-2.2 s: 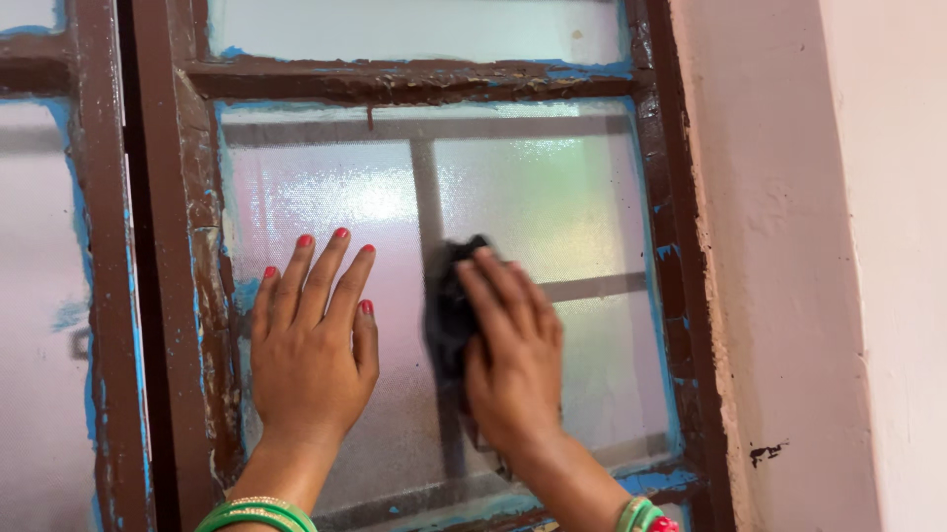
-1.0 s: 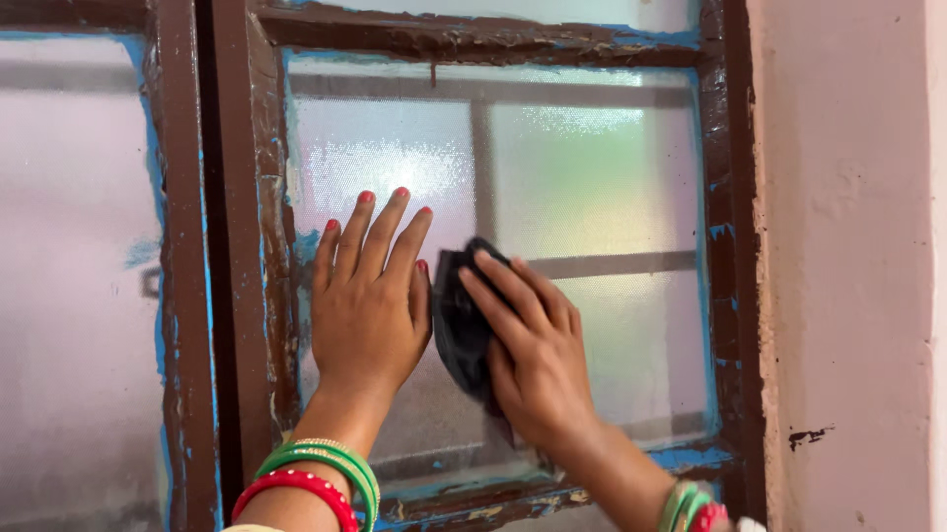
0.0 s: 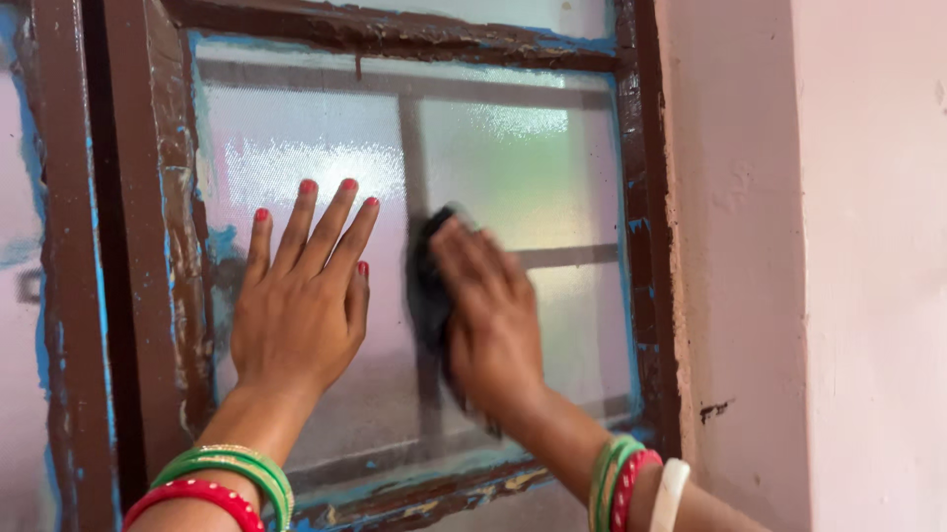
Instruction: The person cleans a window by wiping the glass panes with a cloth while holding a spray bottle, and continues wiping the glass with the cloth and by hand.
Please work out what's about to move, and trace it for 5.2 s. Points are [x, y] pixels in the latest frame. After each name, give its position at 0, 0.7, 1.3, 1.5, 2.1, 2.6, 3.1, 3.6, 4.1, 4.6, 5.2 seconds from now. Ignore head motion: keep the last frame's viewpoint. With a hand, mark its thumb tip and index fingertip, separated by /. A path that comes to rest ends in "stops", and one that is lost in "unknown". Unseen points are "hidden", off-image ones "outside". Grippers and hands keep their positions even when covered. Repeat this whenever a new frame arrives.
dark cleaning cloth: [435, 303] [464, 270] [475, 237] [479, 271] [492, 279] [504, 246] [505, 224] [502, 242] [475, 294] [458, 336] [458, 345]
left hand: [355, 274]/[368, 207] [385, 250]/[368, 215] [383, 250]/[381, 191] [381, 254]/[379, 195] [378, 254]/[379, 197] [377, 257]/[379, 198] [377, 259]/[382, 200] stops
right hand: [473, 311]/[442, 233] [493, 271]/[473, 206] [494, 235]/[478, 170] [508, 275]/[509, 206] [526, 277]/[522, 210] [529, 242]/[522, 176] [522, 225]/[512, 156] [519, 245]/[488, 187] [500, 286]/[452, 233] [481, 333]/[425, 297] [489, 343]/[432, 311]

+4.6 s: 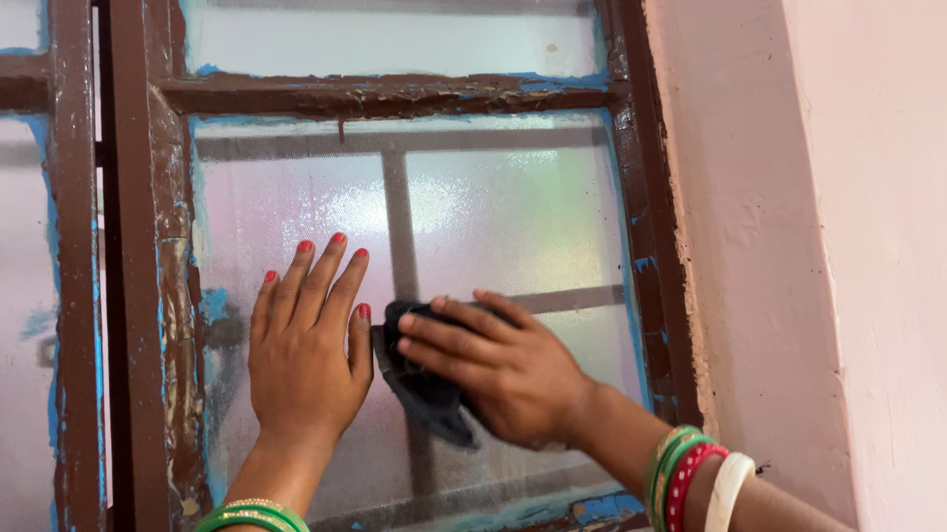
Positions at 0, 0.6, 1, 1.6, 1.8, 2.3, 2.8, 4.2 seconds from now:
dark cleaning cloth: [438, 384] [439, 393] [453, 339] [488, 301] [490, 364] [476, 414] [478, 342] [469, 398]
left hand: [358, 310]/[361, 254] [357, 313]/[364, 254] [363, 312]/[370, 256] [368, 315]/[373, 255] [376, 317]/[380, 257] [378, 308]/[378, 257] [375, 315]/[376, 261] [371, 319]/[381, 260]
right hand: [464, 380]/[402, 345] [474, 389]/[410, 359] [493, 335]/[453, 280] [526, 305]/[490, 247] [523, 348]/[469, 311] [498, 414]/[435, 391] [516, 336]/[461, 299] [489, 390]/[428, 389]

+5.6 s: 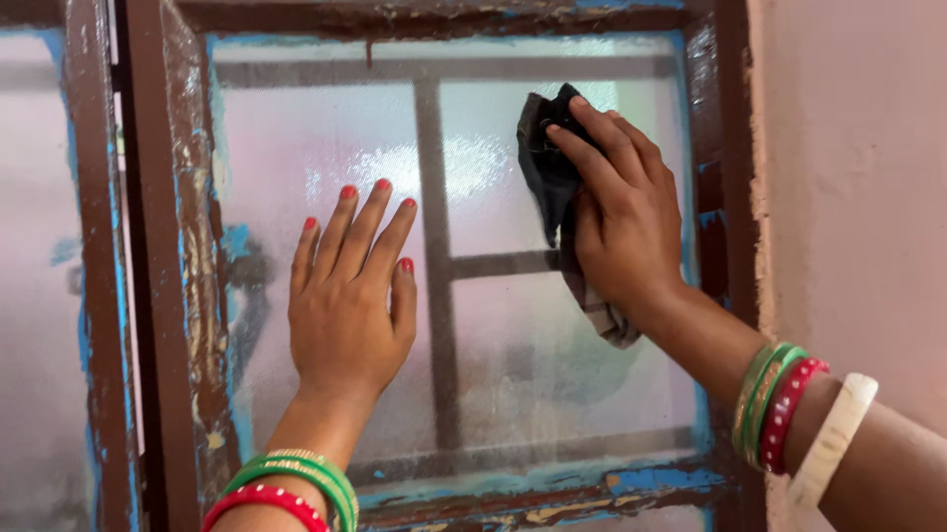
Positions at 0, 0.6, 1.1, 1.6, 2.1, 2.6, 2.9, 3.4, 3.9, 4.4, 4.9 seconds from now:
dark cleaning cloth: [559, 192] [555, 184] [548, 196] [513, 304] [466, 390] [440, 320] [434, 218] [398, 332] [394, 422] [422, 379] [428, 398]
left hand: [396, 265]/[408, 203] [392, 269]/[406, 208] [392, 269]/[407, 207] [392, 269]/[407, 207] [379, 262]/[377, 195] [345, 279]/[356, 215] [306, 253]/[303, 190] [290, 247]/[283, 185] [301, 254]/[287, 191] [348, 346]/[310, 277] [343, 381]/[311, 308]
right hand: [598, 192]/[556, 135] [586, 177]/[549, 127] [573, 202]/[512, 166] [544, 301]/[480, 283] [508, 373]/[440, 358] [481, 327]/[430, 287] [473, 205]/[421, 168] [447, 333]/[386, 290] [436, 383]/[371, 360] [487, 383]/[453, 323] [481, 408]/[434, 359]

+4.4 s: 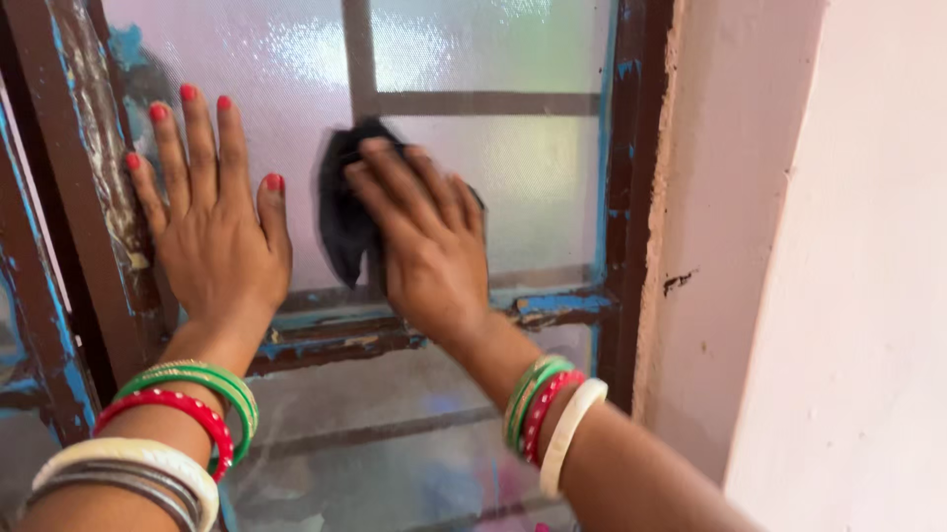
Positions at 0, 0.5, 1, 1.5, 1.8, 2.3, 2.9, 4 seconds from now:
dark cleaning cloth: [355, 210] [362, 231] [377, 216] [409, 221] [315, 263] [325, 270] [374, 285] [370, 309]
left hand: [278, 180]/[228, 102] [274, 215]/[233, 136] [277, 222]/[236, 146] [275, 229]/[241, 153] [272, 228]/[240, 154] [272, 239]/[242, 164] [270, 251]/[245, 177] [282, 247]/[254, 176]
right hand: [419, 219]/[384, 154] [413, 242]/[367, 192] [412, 235]/[377, 174] [422, 237]/[406, 168] [362, 271]/[317, 212] [365, 285]/[335, 220] [396, 292]/[378, 222] [407, 308]/[379, 245]

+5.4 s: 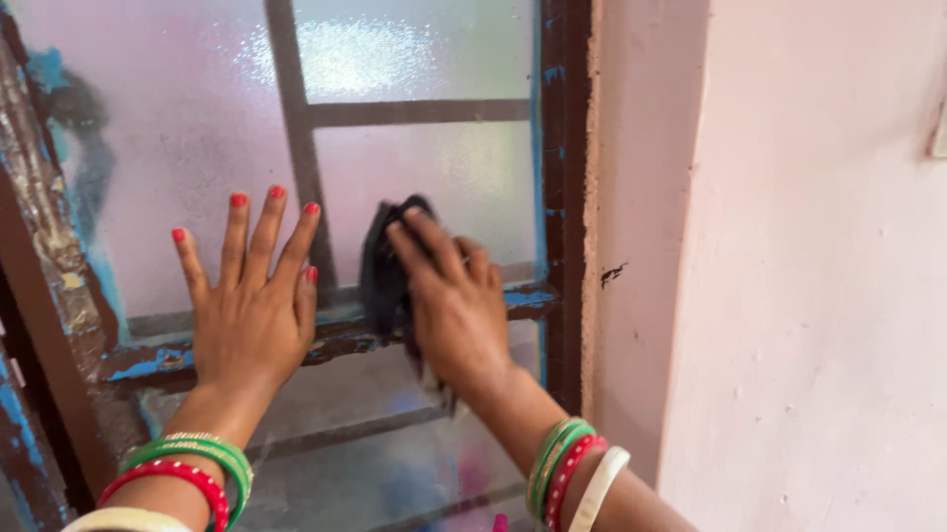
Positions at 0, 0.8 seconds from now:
left hand: [308, 273]/[312, 208] [351, 254]/[341, 190]

